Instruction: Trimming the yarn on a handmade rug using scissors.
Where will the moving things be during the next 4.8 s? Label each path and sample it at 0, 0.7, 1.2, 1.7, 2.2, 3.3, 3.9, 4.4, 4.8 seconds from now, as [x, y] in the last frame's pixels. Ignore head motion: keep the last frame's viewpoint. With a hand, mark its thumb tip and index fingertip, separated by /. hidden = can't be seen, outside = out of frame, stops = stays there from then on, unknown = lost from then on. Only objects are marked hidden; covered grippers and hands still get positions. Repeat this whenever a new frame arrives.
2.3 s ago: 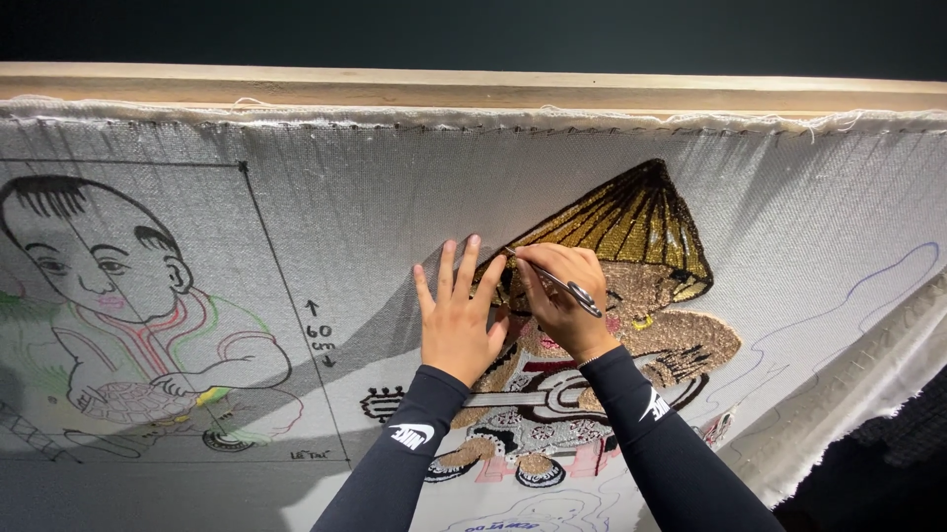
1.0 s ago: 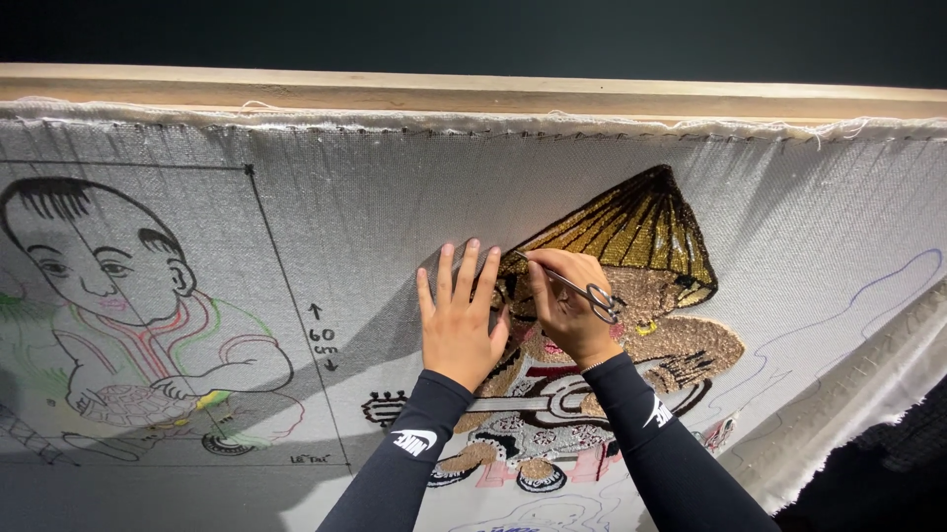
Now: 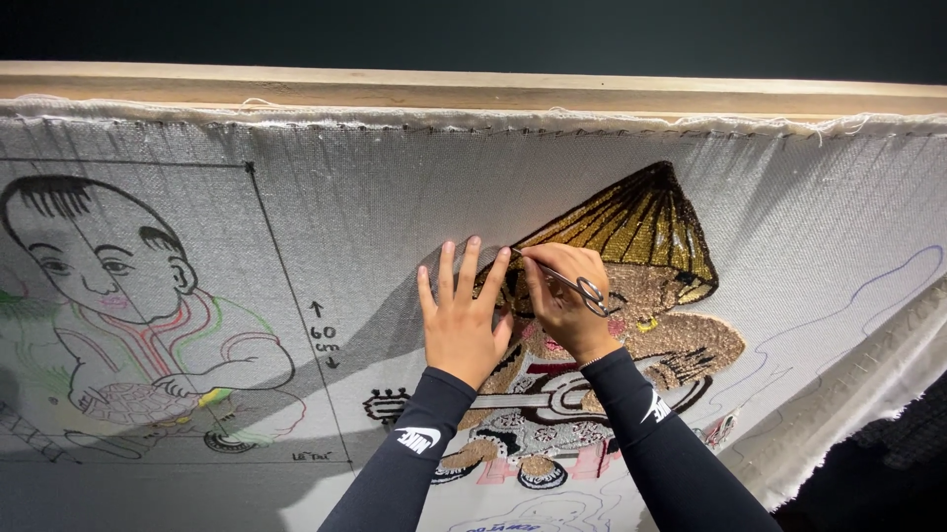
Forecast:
small metal scissors: [565, 281] [571, 283] [592, 290] [669, 299] [748, 259] [713, 215] [726, 200] [731, 205] [722, 206]
left hand: [508, 315]/[505, 250] [504, 308]/[490, 246] [514, 310]/[502, 245] [544, 314]/[525, 248] [612, 270]/[617, 192] [616, 253]/[641, 160] [621, 243]/[646, 158] [619, 242]/[643, 159] [613, 244]/[643, 158]
right hand: [525, 260]/[526, 252] [534, 263]/[535, 254] [547, 266]/[547, 255] [622, 276]/[622, 260] [698, 225]/[702, 206] [669, 173]/[674, 159] stops

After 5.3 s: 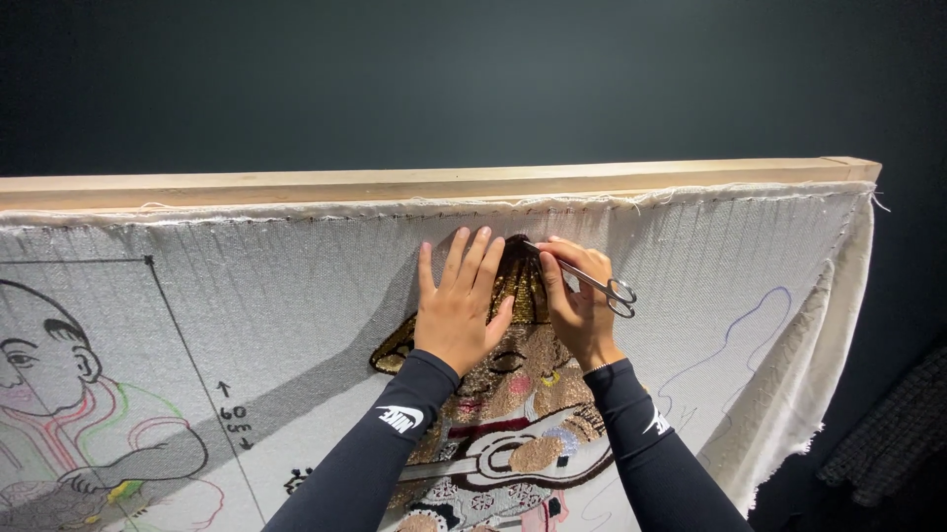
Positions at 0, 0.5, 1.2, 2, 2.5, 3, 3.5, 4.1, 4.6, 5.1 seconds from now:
small metal scissors: [584, 276] [573, 269] [572, 269] [581, 266] [587, 269] [580, 265] [579, 264] [575, 264] [611, 285] [610, 288]
left hand: [508, 299]/[499, 241] [508, 302]/[507, 240] [508, 304]/[512, 242] [506, 303]/[510, 244] [508, 300]/[511, 240] [507, 301]/[511, 240] [507, 300]/[511, 243] [505, 297]/[501, 236] [510, 303]/[502, 238] [520, 319]/[517, 248]
right hand: [546, 261]/[544, 248] [532, 253]/[533, 241] [530, 251]/[531, 242] [537, 251]/[537, 244] [541, 254]/[539, 246] [537, 249]/[536, 242] [535, 248]/[535, 242] [534, 248]/[535, 240] [570, 263]/[568, 252] [567, 269]/[566, 258]

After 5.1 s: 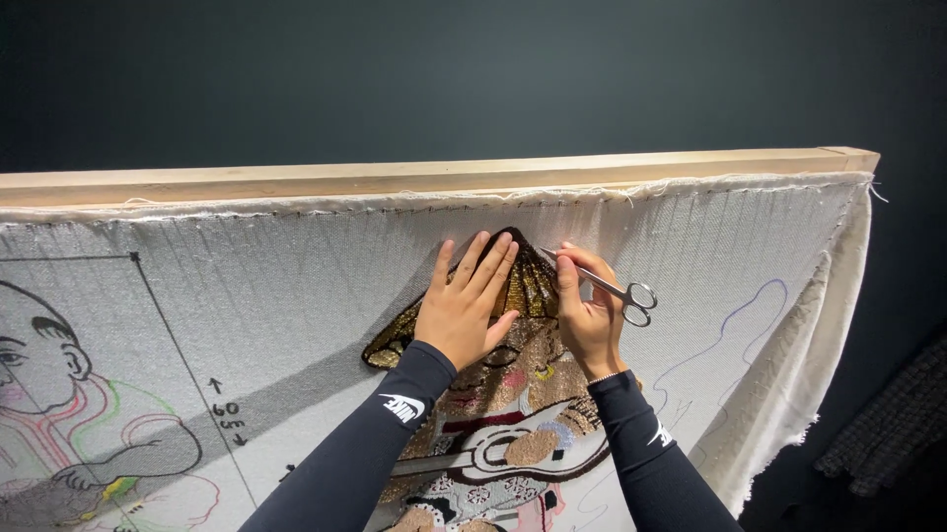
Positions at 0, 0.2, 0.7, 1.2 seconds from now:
small metal scissors: [604, 284] [605, 288] [561, 283] [552, 276]
left hand: [514, 315]/[512, 244] [503, 318]/[495, 250] [494, 321]/[484, 254] [493, 320]/[494, 251]
right hand: [562, 265]/[560, 253] [562, 268]/[562, 257] [522, 265]/[521, 253] [514, 259]/[514, 249]

